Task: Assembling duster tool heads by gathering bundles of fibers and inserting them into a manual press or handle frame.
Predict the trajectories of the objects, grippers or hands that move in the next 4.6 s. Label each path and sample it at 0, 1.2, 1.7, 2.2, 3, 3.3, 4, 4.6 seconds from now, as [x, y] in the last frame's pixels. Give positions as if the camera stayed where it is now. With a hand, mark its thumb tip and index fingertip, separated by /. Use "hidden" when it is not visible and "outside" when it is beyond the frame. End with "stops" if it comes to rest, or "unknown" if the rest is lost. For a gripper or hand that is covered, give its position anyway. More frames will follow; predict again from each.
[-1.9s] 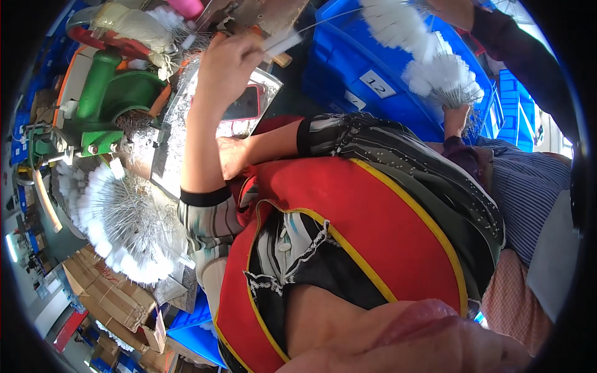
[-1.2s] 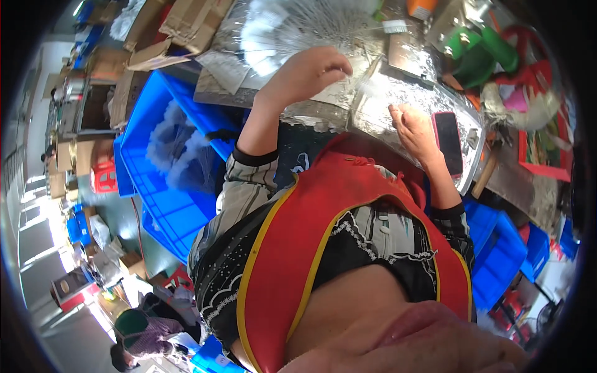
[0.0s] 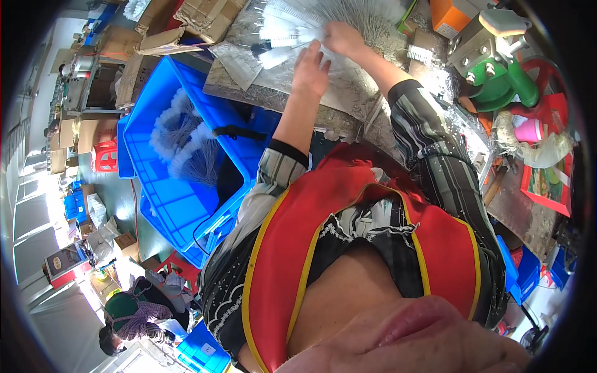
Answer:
bundle of white wire-stem brushes: [287, 39] [261, 55] [290, 24] [337, 53] [284, 48] [325, 40] [356, 77] [321, 81]
single white wire-stem brush: [419, 55] [419, 55] [415, 149] hidden hidden hidden hidden hidden
left hand: [313, 46]/[314, 46] [310, 50]/[297, 42] [331, 45]/[322, 38] [376, 58]/[367, 43] [332, 66]/[322, 65] [345, 76]/[342, 74] [355, 92]/[351, 78] [313, 115]/[305, 90]
right hand: [326, 40]/[328, 37] [341, 40]/[338, 36] [393, 68]/[386, 62] [411, 48]/[400, 50] [404, 99]/[414, 88] [412, 142]/[415, 139] [381, 36]/[382, 23] [337, 105]/[336, 94]

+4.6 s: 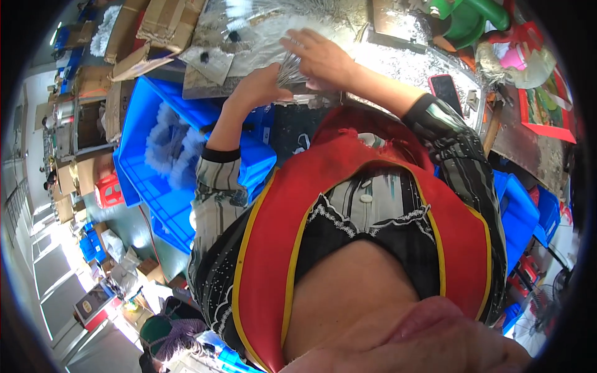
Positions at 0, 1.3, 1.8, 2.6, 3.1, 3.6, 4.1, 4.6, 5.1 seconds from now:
bundle of white wire-stem brushes: [291, 56] [303, 61] [304, 64] [315, 45] [353, 45] [355, 41] [363, 36] [367, 35] [368, 34]
left hand: [292, 90]/[279, 69] [332, 47]/[331, 39] [337, 29]/[337, 15] outside [339, 18]/[344, 17] [334, 9]/[343, 10] [354, 3]/[361, 4] [358, 3]/[364, 4] outside/[365, 2]
right hand: [312, 74]/[308, 64] [277, 20]/[295, 6] [282, 17]/outside [332, 7]/outside [363, 36]/[374, 35] [479, 87]/[479, 86] [511, 62]/[514, 74] [516, 62]/[516, 76] [507, 62]/[505, 69]

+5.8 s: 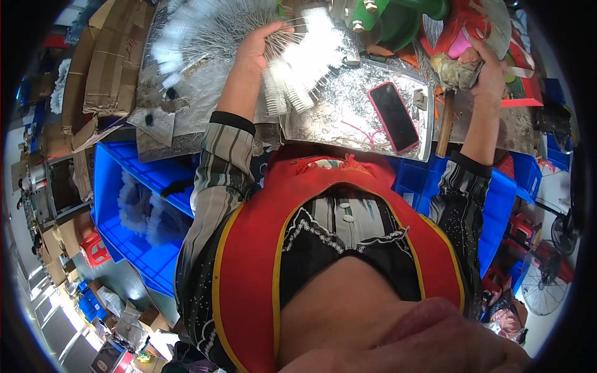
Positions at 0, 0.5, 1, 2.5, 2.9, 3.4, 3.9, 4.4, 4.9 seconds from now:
bundle of white wire-stem brushes: [298, 56] [300, 50] [302, 47] [299, 58] [300, 60] [303, 54] [301, 55] [305, 50] [297, 41]
red press handwheel with wrapped handle: [465, 43] [463, 41] [466, 43] [460, 42] [463, 46] [463, 45] [462, 42] [464, 46] [451, 35]
left hand: [279, 23]/[286, 24] [272, 17]/[274, 17] [271, 17]/[268, 20] [281, 28]/[281, 25] [279, 32]/[282, 22] [282, 33]/[277, 21] [287, 25]/[281, 18] [284, 23]/[276, 16] [275, 26]/[281, 21]
right hand: [470, 41]/[470, 48] [472, 41]/[471, 48] [477, 35]/[480, 48] [450, 50]/[448, 60] [466, 46]/[468, 60] [467, 46]/[469, 62] [458, 53]/[455, 59] [475, 38]/[482, 57] [435, 63]/[429, 47]

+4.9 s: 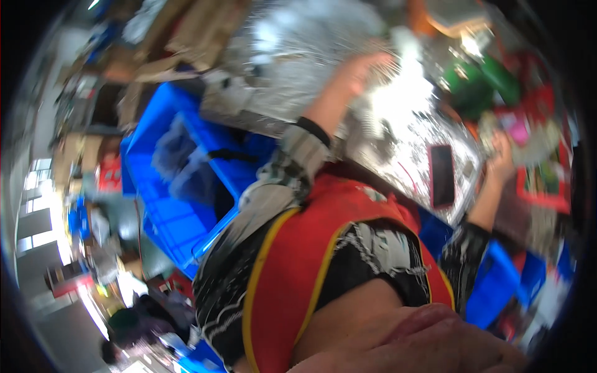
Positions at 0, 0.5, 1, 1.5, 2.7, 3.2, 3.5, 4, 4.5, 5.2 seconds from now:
bundle of white wire-stem brushes: [396, 79] [405, 85] [399, 87] [398, 90] [399, 90] [402, 87] [406, 87] [403, 95] [396, 94] [400, 90]
red press handwheel with wrapped handle: [519, 129] [527, 140] [526, 131] [523, 137] [526, 145] [524, 144] [528, 147] [524, 143] stops
left hand: [385, 58]/[390, 56] [400, 60]/[403, 63] [398, 61]/[403, 63] [386, 65]/[390, 61] [391, 64]/[393, 53] [393, 60]/[390, 52] [394, 57]/[385, 49] [403, 63]/[402, 55] [392, 67]/[388, 59] [398, 64]/[394, 60]
right hand: [497, 148]/[497, 132] [509, 142]/[504, 143] [510, 134]/[506, 139] [505, 141]/[501, 139] [537, 136]/[535, 146] [527, 142]/[524, 155] [539, 134]/[541, 154] [517, 145]/[514, 153] [525, 141]/[522, 156] [511, 143]/[506, 152]

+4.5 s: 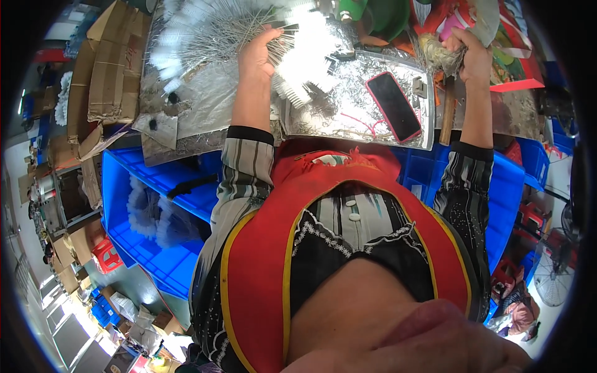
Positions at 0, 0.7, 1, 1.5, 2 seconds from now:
bundle of white wire-stem brushes: [298, 54] [299, 48] [301, 46] [301, 42] [291, 56]
right hand: [456, 26]/[461, 44] [442, 36]/[442, 47] [459, 27]/[458, 36] [450, 37]/[448, 44] [456, 28]/[457, 42]

